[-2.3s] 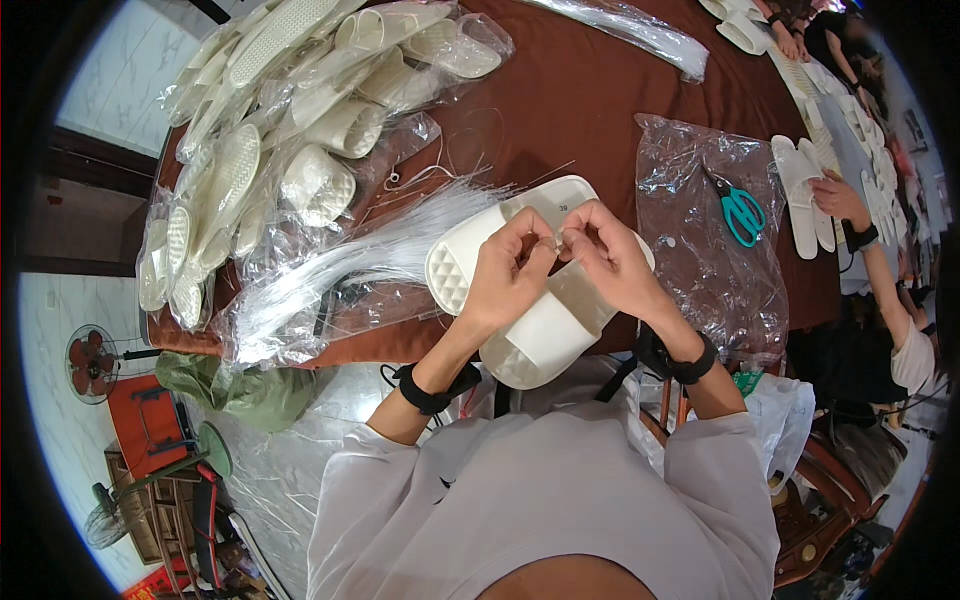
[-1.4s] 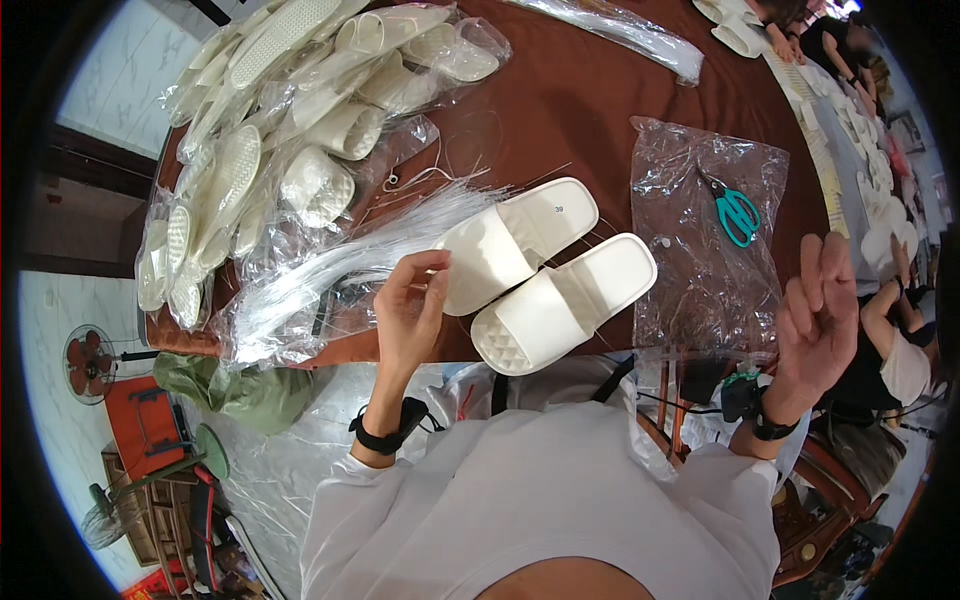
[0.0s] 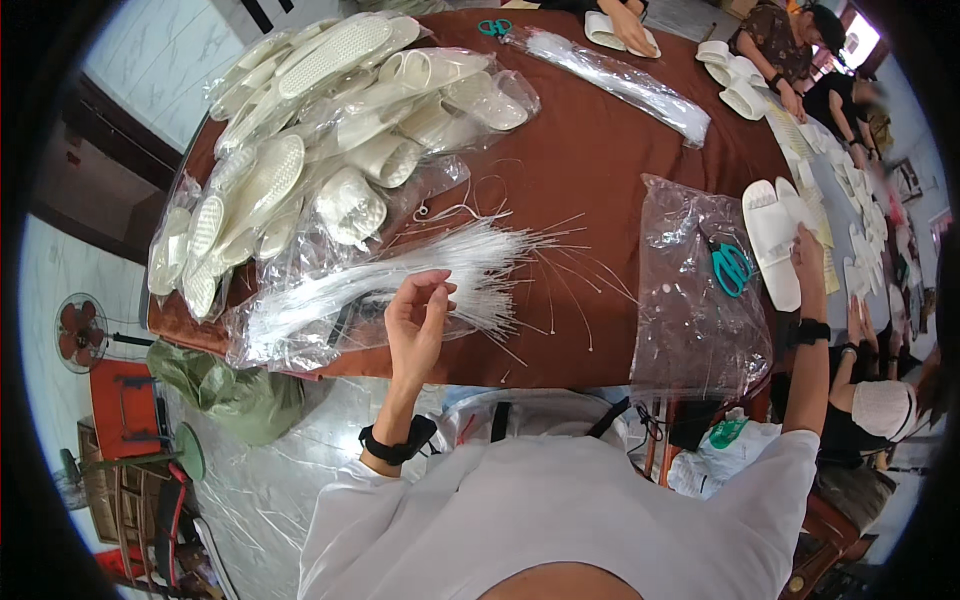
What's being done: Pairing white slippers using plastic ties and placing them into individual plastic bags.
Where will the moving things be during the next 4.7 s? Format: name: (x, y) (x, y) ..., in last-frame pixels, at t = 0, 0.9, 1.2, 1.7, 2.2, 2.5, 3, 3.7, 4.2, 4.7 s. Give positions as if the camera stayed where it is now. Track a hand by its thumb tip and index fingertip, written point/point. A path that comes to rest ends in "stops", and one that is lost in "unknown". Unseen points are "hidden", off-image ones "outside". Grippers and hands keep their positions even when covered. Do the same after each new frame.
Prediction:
bundle of white plastic ties: (382, 285) (382, 285) (382, 285) (364, 278) (375, 273) (375, 273) (375, 270) (384, 272) (371, 289) (382, 285)
left hand: (443, 289)/(446, 276) (444, 248)/(442, 242) (433, 220)/(432, 218) (435, 235)/(430, 225) (532, 381)/(540, 365) (490, 352)/(502, 339) (474, 319)/(475, 292) (424, 272)/(428, 261) (429, 322)/(427, 299) (242, 208)/(209, 175)
right hand: (797, 221)/(794, 229) (535, 161)/(515, 173) (529, 179)/(524, 181) (530, 221)/(530, 216) (563, 202)/(570, 197) (552, 207)/(555, 187) (512, 314)/(506, 305) (480, 247)/(487, 232) (514, 274)/(517, 267) (509, 349)/(506, 323)

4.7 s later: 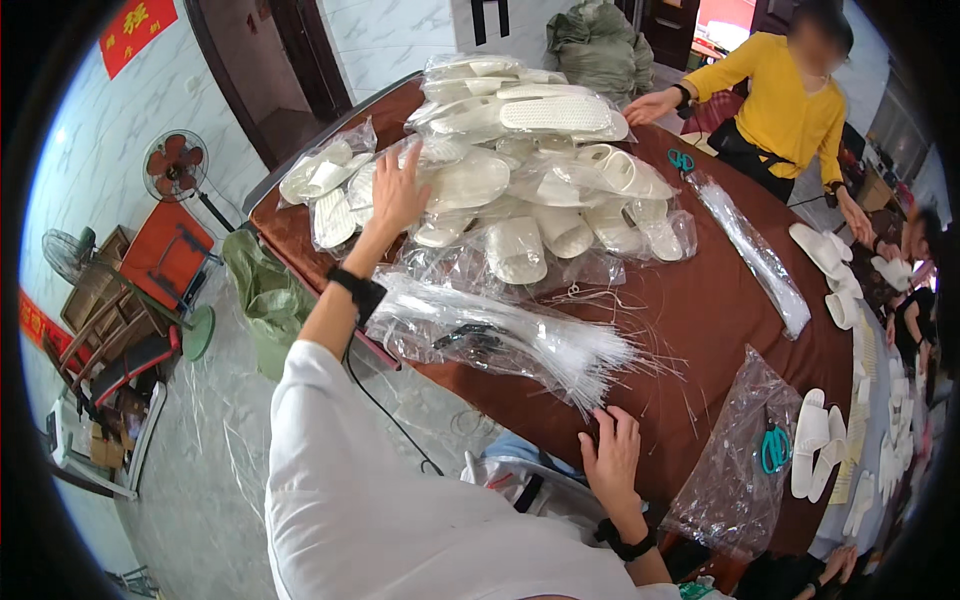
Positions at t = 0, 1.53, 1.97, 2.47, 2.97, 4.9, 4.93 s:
white slipper: (450, 180) (587, 354) (609, 348) (642, 340) (651, 336) (606, 346) (606, 346)
white slipper: hidden (662, 384) (693, 376) (712, 371) (721, 338) (661, 316) (661, 316)
clear plastic bag: (442, 180) (637, 382) (667, 359) (692, 348) (717, 298) (736, 453) (735, 452)
left hand: (430, 188)/(422, 142) (660, 307)/(655, 308) (697, 272)/(686, 269) (716, 227)/(707, 222) (770, 202)/(758, 201) (767, 342)/(758, 335) (768, 345)/(760, 337)
right hand: (585, 434)/(596, 413) (704, 444)/(718, 412) (748, 332)/(739, 321) (775, 325)/(769, 307) (746, 354)/(739, 343) (774, 530)/(778, 526) (772, 532)/(776, 529)

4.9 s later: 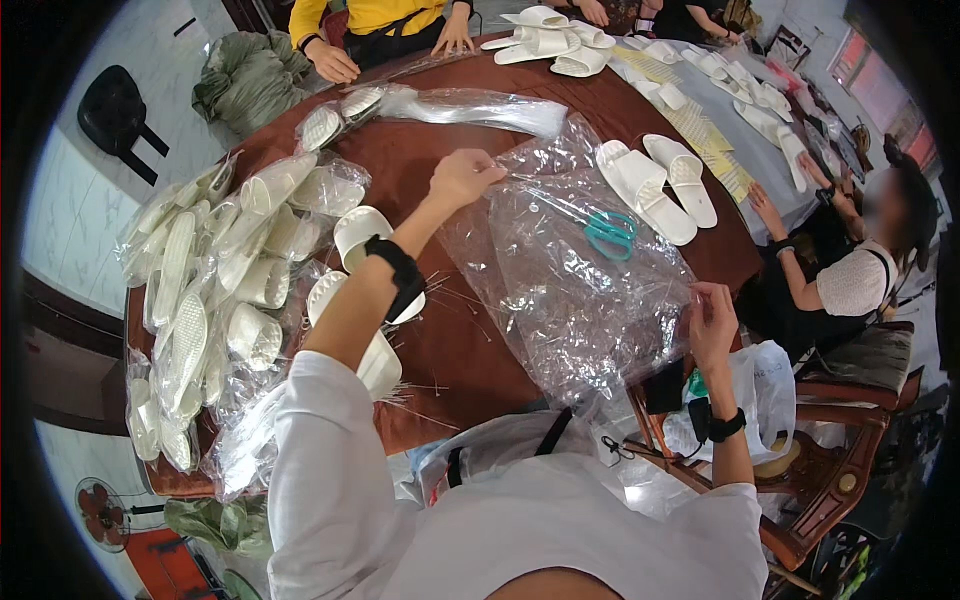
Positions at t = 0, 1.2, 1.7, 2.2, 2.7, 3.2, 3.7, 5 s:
white slipper: (360, 345) (360, 345) (360, 345) (360, 345) (360, 345) (370, 327) (345, 331) (404, 376)
white slipper: (372, 252) (372, 252) (372, 252) (372, 252) (372, 252) (372, 252) (380, 256) (444, 313)
clear plastic bag: (570, 277) (599, 280) (598, 276) (587, 271) (556, 280) stops
teal-handled scissors: (606, 231) (606, 231) (649, 240) (653, 250) (601, 273) (593, 274) stops
left hand: (502, 169)/(490, 171) (576, 296)/(551, 240) (577, 297)/(551, 242) (583, 292)/(554, 238) (500, 348)/(483, 293) (351, 321)/(327, 285) (334, 325)/(306, 289) (398, 371)/(372, 328)
right hand: (695, 294)/(696, 287) (659, 255)/(655, 245) (669, 257)/(681, 242) (680, 273)/(691, 259) (629, 287)/(638, 269) (443, 366)/(439, 350) (403, 309)/(405, 264) (436, 377)/(455, 367)

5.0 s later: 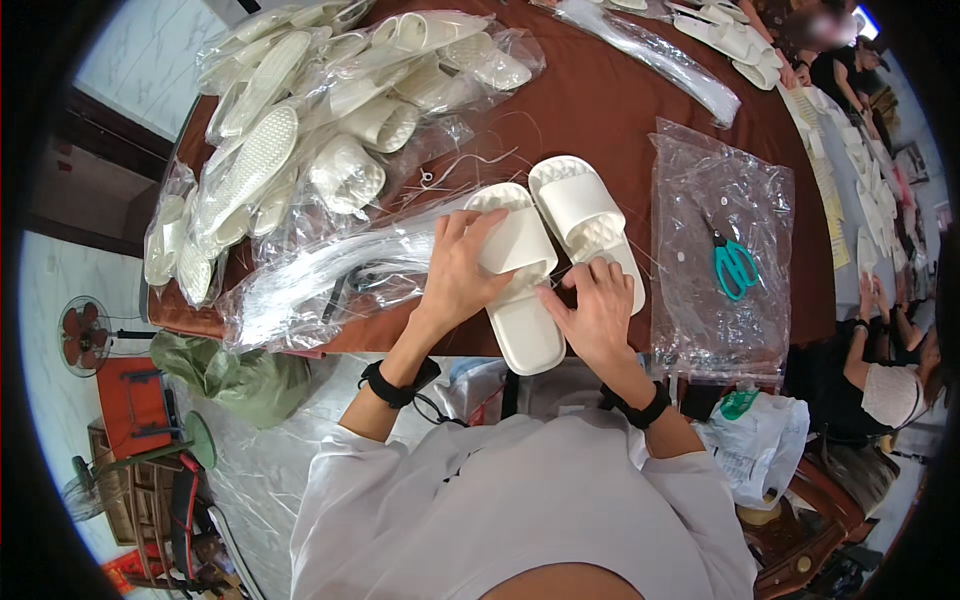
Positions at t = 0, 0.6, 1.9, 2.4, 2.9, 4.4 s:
white slipper: (514, 277) (513, 274) (523, 284) (519, 275) (524, 274) (787, 231)
white slipper: (586, 229) (589, 231) (595, 232) (593, 229) (595, 228) (809, 212)
left hand: (508, 270)/(502, 213) (551, 297)/(559, 263) (553, 248)/(561, 221) (564, 293)/(572, 282) (516, 274)/(508, 213) (525, 287)/(544, 253)
right hand: (545, 291)/(571, 289) (571, 314)/(585, 314) (597, 315)/(599, 310) (584, 303)/(591, 290) (584, 304)/(591, 289) (811, 233)/(815, 222)

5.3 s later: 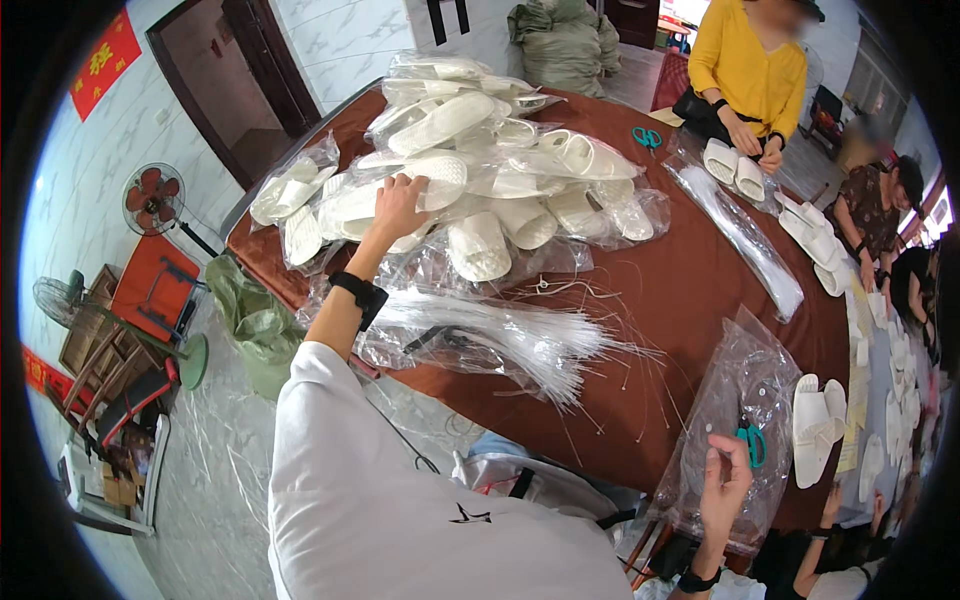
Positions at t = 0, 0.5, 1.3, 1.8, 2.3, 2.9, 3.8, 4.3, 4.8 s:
white slipper: (405, 187) (411, 172) (616, 198) (600, 235) (580, 221) (577, 220) (628, 245) stops
white slipper: hidden hidden (644, 275) (676, 280) (684, 233) (645, 181) (671, 230) stops
clear plastic bag: (408, 192) (418, 177) (646, 235) (662, 261) (671, 234) (684, 169) (735, 402) (599, 400) (605, 386)
left hand: (427, 212)/(420, 180) (408, 145)/(413, 138) (606, 130)/(614, 143) (631, 154)/(638, 166) (653, 65)/(663, 85) outside (708, 95)/(707, 117) (596, 270)/(591, 277) (591, 398)/(611, 337)
right hand: (714, 452)/(713, 443) (707, 449)/(705, 442) (709, 351)/(716, 323) (742, 300)/(736, 293) (785, 281)/(780, 263) (745, 344)/(742, 333) (713, 434)/(725, 405) (646, 460)/(644, 451) (660, 432)/(645, 446)

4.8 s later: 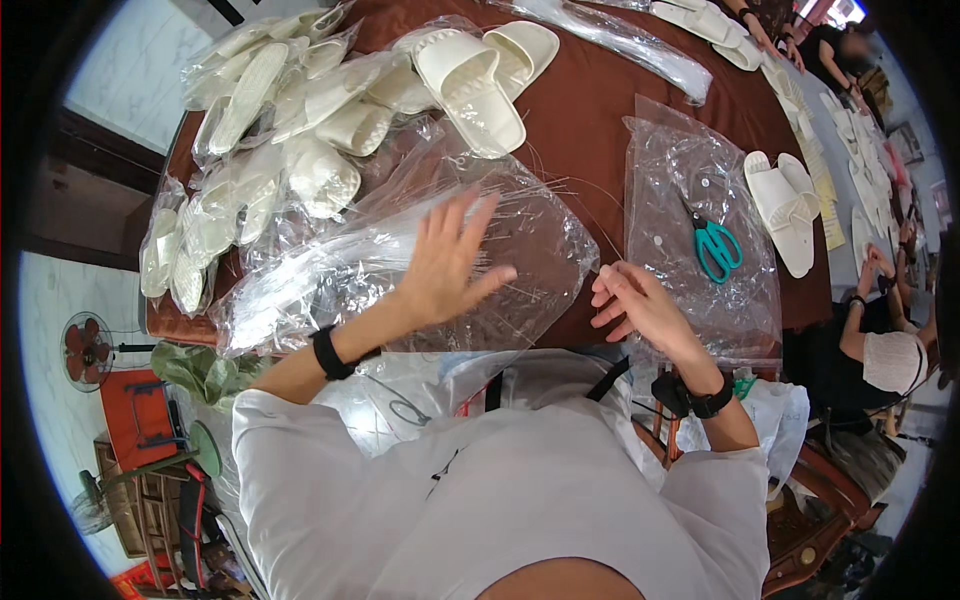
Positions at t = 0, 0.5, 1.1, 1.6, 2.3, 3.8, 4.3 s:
teal-handled scissors: (713, 244) (713, 244) (713, 244) (713, 244) (713, 244) (806, 266) (733, 241)
clear plastic bag: (473, 255) (472, 270) (479, 280) (495, 272) (623, 206) (699, 242) (698, 236)
right hand: (603, 270)/(596, 291) (592, 281)/(594, 288) (621, 300)/(628, 300) (642, 309)/(647, 312) (705, 258)/(690, 272) (809, 281)/(822, 279) (743, 263)/(756, 254)

